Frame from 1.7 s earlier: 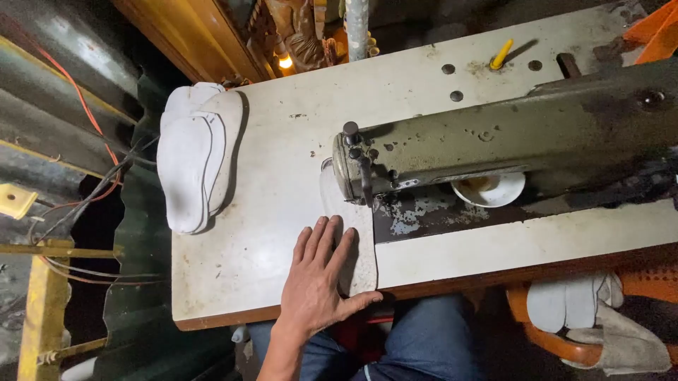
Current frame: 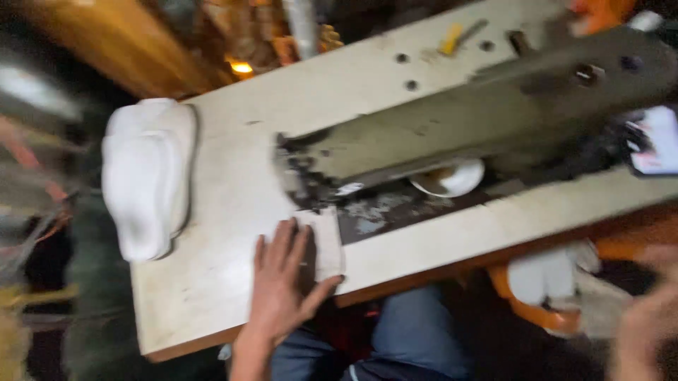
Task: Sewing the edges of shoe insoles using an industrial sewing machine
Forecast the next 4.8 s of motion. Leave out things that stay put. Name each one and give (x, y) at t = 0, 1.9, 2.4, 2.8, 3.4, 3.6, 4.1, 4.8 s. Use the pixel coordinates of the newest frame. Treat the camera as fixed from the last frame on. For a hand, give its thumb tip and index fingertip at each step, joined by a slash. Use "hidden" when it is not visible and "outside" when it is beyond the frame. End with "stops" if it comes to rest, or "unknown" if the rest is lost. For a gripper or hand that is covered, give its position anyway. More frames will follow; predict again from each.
white shoe insole: (321, 233) (291, 181) (276, 174) (270, 164) (254, 163) (255, 167) (258, 163) (229, 167)
white shoe insole: hidden hidden (342, 303) (330, 285) (324, 271) (325, 261) (316, 245) (312, 236)
left hand: (338, 281)/(307, 228) (318, 243)/(299, 192) (309, 245)/(292, 193) (297, 228)/(287, 190) (276, 212)/(260, 202) (276, 210)/(248, 198) (260, 215)/(248, 190) (187, 224)/(180, 196)

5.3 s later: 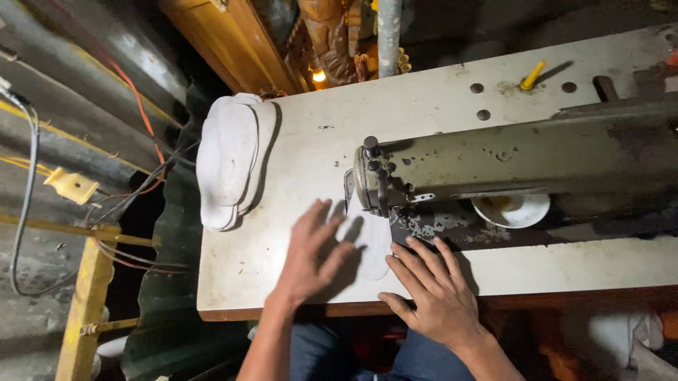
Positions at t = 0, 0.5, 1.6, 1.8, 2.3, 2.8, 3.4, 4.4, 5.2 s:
white shoe insole: (369, 224) (368, 219) (367, 195) (361, 194) (338, 199) (343, 239) (366, 255) (370, 237) (365, 216)
left hand: (344, 240)/(345, 211) (360, 254)/(355, 226) (352, 208)/(359, 190) (354, 205)/(358, 182) (348, 226)/(340, 200) (349, 274)/(342, 249) (377, 323)/(368, 297) (371, 301)/(367, 277) (357, 225)/(357, 196)
right hand: (379, 293)/(388, 257) (378, 276)/(383, 244) (371, 275)/(383, 239) (371, 275)/(382, 237) (377, 277)/(388, 238) (376, 277)/(385, 239) (379, 272)/(386, 243) (383, 271)/(384, 246) (377, 273)/(380, 241)

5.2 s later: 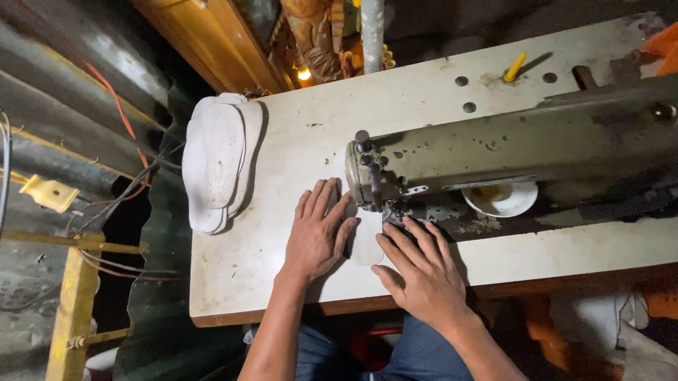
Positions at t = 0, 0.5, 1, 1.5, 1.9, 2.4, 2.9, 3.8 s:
white shoe insole: (360, 212) (355, 201) (354, 189) (347, 181) (333, 190) (328, 222) (357, 251) (372, 249)
left hand: (352, 221)/(351, 192) (352, 220)/(351, 192) (350, 204)/(353, 181) (347, 202)/(345, 175) (342, 210)/(335, 190) (337, 253)/(330, 231) (385, 309)/(370, 277) (384, 320)/(372, 285)
right hand: (375, 268)/(377, 236) (374, 254)/(376, 232) (366, 262)/(373, 236) (363, 267)/(376, 229) (366, 269)/(380, 230) (366, 271)/(380, 231) (371, 264)/(380, 232) (419, 339)/(403, 320)

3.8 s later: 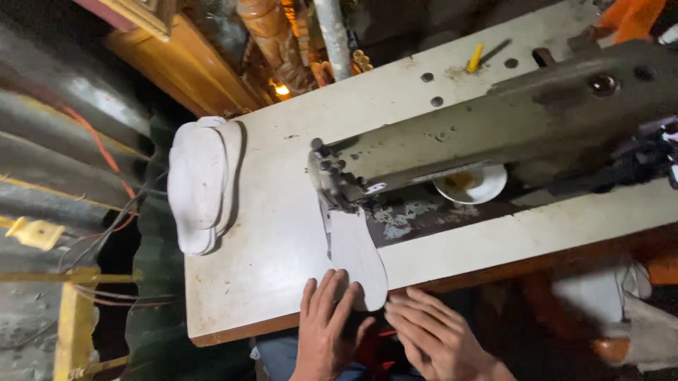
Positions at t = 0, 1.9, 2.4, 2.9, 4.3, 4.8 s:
white shoe insole: (354, 250) (339, 226) (328, 216) (326, 210) (320, 191) (322, 183)
white shoe insole: hidden hidden (427, 294) (400, 307) (370, 301) (361, 290)
left hand: (373, 317)/(356, 284) (354, 268)/(338, 255) (337, 262)/(331, 250) (339, 259)/(328, 237) (350, 261)/(338, 234) (343, 246)/(336, 229)

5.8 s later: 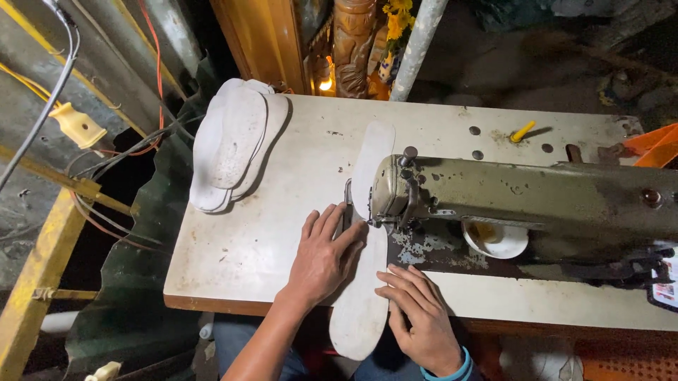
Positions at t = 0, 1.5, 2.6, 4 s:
white shoe insole: (369, 169) (305, 202) (227, 144) (227, 144)
white shoe insole: (362, 291) (375, 273) (372, 255) (367, 246)
left hand: (358, 242)/(361, 223) (289, 233)/(279, 225) (343, 262)/(337, 238) (365, 294)/(357, 249)
right hand: (393, 303)/(376, 291) (380, 308)/(381, 283) (397, 274)/(393, 259) (387, 274)/(395, 251)

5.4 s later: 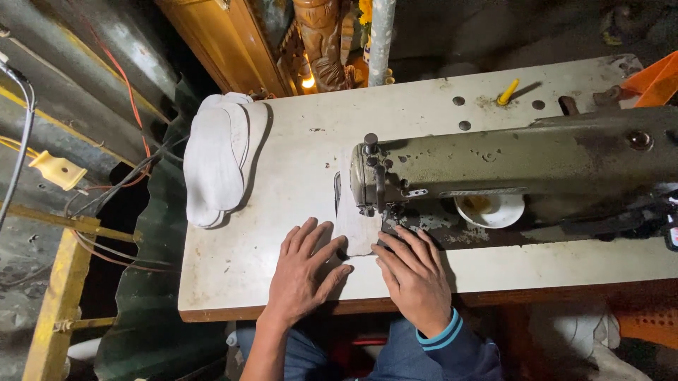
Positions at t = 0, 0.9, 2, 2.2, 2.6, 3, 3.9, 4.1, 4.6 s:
white shoe insole: (356, 206) (355, 188) (338, 197) (334, 209) (329, 223) (335, 235) (351, 260) (354, 258) (358, 252)
left hand: (348, 269)/(344, 239) (346, 195)/(352, 172) (338, 217)/(334, 195) (331, 235)/(329, 212) (328, 255)/(322, 231) (328, 273)/(318, 251) (351, 330)/(344, 302) (356, 327)/(351, 305) (363, 317)/(363, 297)
right hand: (379, 263)/(374, 245) (361, 272)/(373, 232) (366, 275)/(381, 234) (368, 276)/(383, 234) (368, 275)/(383, 235) (366, 275)/(381, 236) (366, 274)/(377, 239) (369, 271)/(376, 240) (372, 268)/(379, 241)

